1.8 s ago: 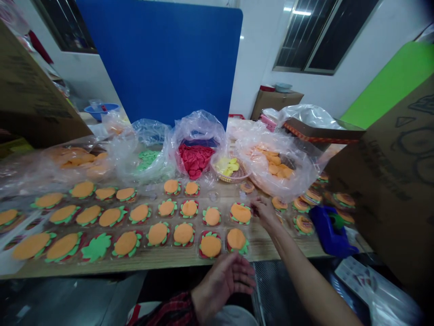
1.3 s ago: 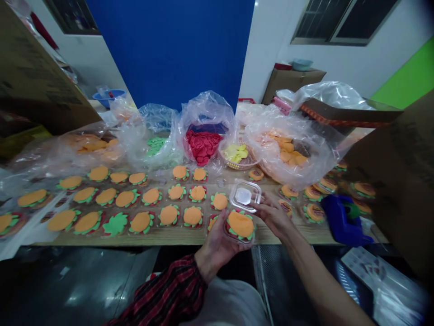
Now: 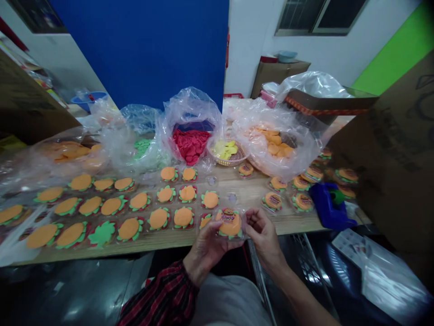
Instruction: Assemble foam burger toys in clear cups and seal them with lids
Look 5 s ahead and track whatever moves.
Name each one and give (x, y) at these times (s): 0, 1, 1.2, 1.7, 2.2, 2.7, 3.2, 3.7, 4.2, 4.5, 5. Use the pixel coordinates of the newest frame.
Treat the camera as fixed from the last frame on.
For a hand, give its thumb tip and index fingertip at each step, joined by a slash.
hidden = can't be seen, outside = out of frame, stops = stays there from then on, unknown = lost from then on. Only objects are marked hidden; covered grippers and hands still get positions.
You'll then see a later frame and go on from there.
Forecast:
foam burger in clear lidded cup: (229, 224) (237, 244) (237, 247) (239, 257) (234, 244) (239, 262) (235, 248) (238, 260) (240, 242) (241, 252) (250, 257)
left hand: (223, 222)/(231, 213) (240, 255)/(243, 235) (239, 259)/(242, 238) (242, 268)/(247, 247) (241, 249)/(239, 231) (244, 268)/(248, 252) (241, 257)/(238, 240) (243, 266)/(239, 253) (243, 255)/(241, 237) (243, 259)/(239, 246) (257, 272)/(254, 254)
right hand: (240, 221)/(246, 217) (243, 225)/(247, 233) (245, 229)/(249, 237) (236, 230)/(242, 240) (241, 222)/(245, 230) (227, 240)/(233, 245) (235, 224)/(240, 233) (229, 233)/(236, 241) (245, 224)/(246, 230) (239, 228)/(244, 237) (247, 240)/(250, 243)

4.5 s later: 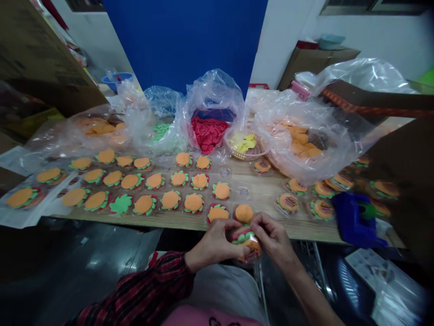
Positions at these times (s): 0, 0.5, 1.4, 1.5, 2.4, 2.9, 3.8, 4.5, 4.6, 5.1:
foam burger in clear lidded cup: (248, 245) (257, 253) (279, 266) (280, 265) (264, 205) (259, 208) (265, 177) (266, 161) stops
foam burger in clear lidded cup: (244, 214) (244, 214) (244, 214) (244, 214) (244, 214) (244, 214) (244, 214) (244, 214) (244, 214) (253, 217)
left hand: (250, 253)/(247, 239) (264, 268)/(262, 250) (287, 274)/(287, 255) (288, 270)/(288, 253) (263, 199)/(260, 197) (260, 200)/(259, 199) (243, 191)/(243, 192) (236, 222)/(238, 228) (241, 232)/(243, 238) (235, 212)/(252, 225)
right hand: (250, 223)/(253, 232) (257, 236)/(259, 239) (335, 238)/(328, 241) (360, 240)/(352, 245) unknown

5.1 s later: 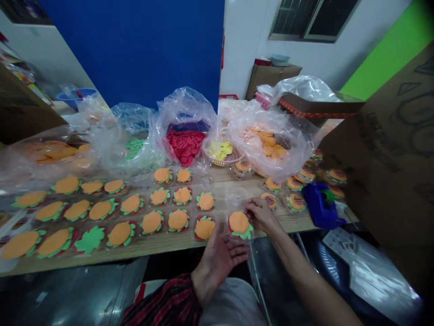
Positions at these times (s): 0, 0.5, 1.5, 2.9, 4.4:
foam burger in clear lidded cup: (239, 224) (230, 234) (219, 222) (218, 223) (223, 223)
left hand: (221, 222)/(239, 232) (217, 217)/(231, 223) (213, 212)/(219, 210) (213, 209)/(219, 207) (227, 228)/(225, 214)
right hand: (244, 205)/(246, 208) (244, 217)/(243, 200) (228, 256)/(221, 233) (222, 223)/(222, 213) (238, 202)/(236, 210)

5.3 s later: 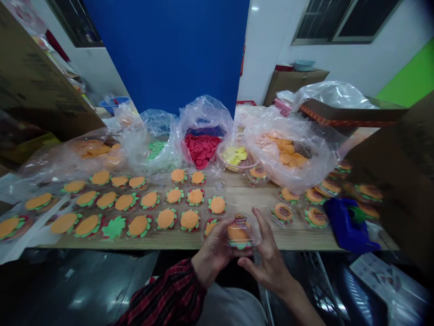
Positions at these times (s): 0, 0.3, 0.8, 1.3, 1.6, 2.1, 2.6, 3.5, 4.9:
foam burger in clear lidded cup: (239, 233) (240, 237) (240, 238) (238, 238) (238, 238) (232, 229) (231, 233) (237, 247) (235, 242)
left hand: (234, 219)/(241, 220) (239, 224)/(243, 222) (237, 220)/(245, 224) (233, 213)/(244, 224) (235, 215)/(244, 224) (232, 216)/(236, 214) (236, 239)/(235, 225) (243, 252)/(245, 236) (235, 226)/(238, 225)
right hand: (240, 258)/(242, 226) (242, 249)/(241, 221) (240, 250)/(237, 224) (237, 249)/(232, 225) (234, 246)/(232, 227) (250, 246)/(246, 225) (248, 213)/(244, 211) (249, 232)/(252, 242) (237, 254)/(237, 228)

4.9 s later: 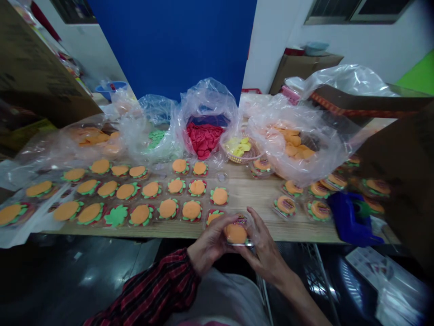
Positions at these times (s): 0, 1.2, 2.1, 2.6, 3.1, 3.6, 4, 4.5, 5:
foam burger in clear lidded cup: (237, 233) (241, 245) (237, 220) (236, 219) (238, 214) (237, 214) (243, 222) (250, 240) (254, 243)
left hand: (238, 217)/(241, 216) (250, 246)/(252, 228) (241, 217)/(238, 209) (242, 217)/(237, 208) (243, 214)/(239, 208) (242, 213)/(239, 206) (254, 229)/(244, 212) (262, 257)/(259, 232) (265, 260)/(266, 240)
right hand: (239, 244)/(239, 220) (236, 220)/(244, 229) (253, 218)/(255, 233) (250, 219)/(250, 232) (239, 230)/(245, 240) (238, 231)/(243, 239) (262, 223)/(258, 229) (258, 225)/(255, 221) (256, 227)/(257, 235)

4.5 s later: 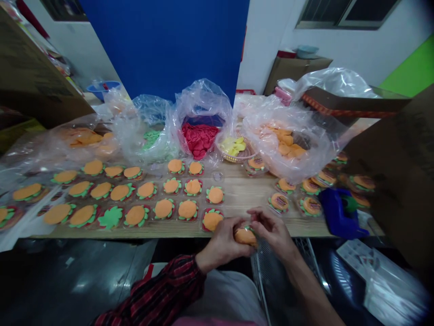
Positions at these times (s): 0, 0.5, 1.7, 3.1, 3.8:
foam burger in clear lidded cup: (245, 236) (249, 239) (241, 268) (222, 292) (228, 278)
left hand: (256, 252)/(254, 229) (259, 255)/(260, 236) (251, 280)/(246, 265) (228, 274)/(222, 278) (228, 256)/(223, 263)
right hand: (252, 222)/(250, 218) (250, 224)/(251, 231) (252, 248)/(253, 259) (235, 275)/(234, 286) (233, 281)/(231, 270)

